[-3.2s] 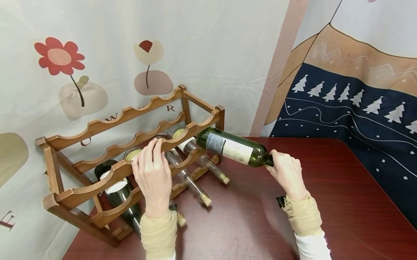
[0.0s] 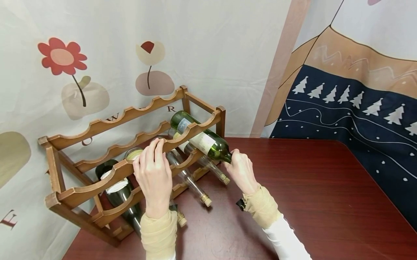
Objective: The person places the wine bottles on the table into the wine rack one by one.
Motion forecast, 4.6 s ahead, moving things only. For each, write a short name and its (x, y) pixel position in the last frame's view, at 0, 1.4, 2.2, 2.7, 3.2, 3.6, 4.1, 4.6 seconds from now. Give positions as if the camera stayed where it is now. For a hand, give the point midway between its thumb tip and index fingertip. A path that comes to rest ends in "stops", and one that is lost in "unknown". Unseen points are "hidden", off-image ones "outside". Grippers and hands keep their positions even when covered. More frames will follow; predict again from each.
green wine bottle with blue and white label: (203, 139) (194, 130) stops
right hand: (222, 160) (209, 152) (205, 151) (205, 151) (208, 154) stops

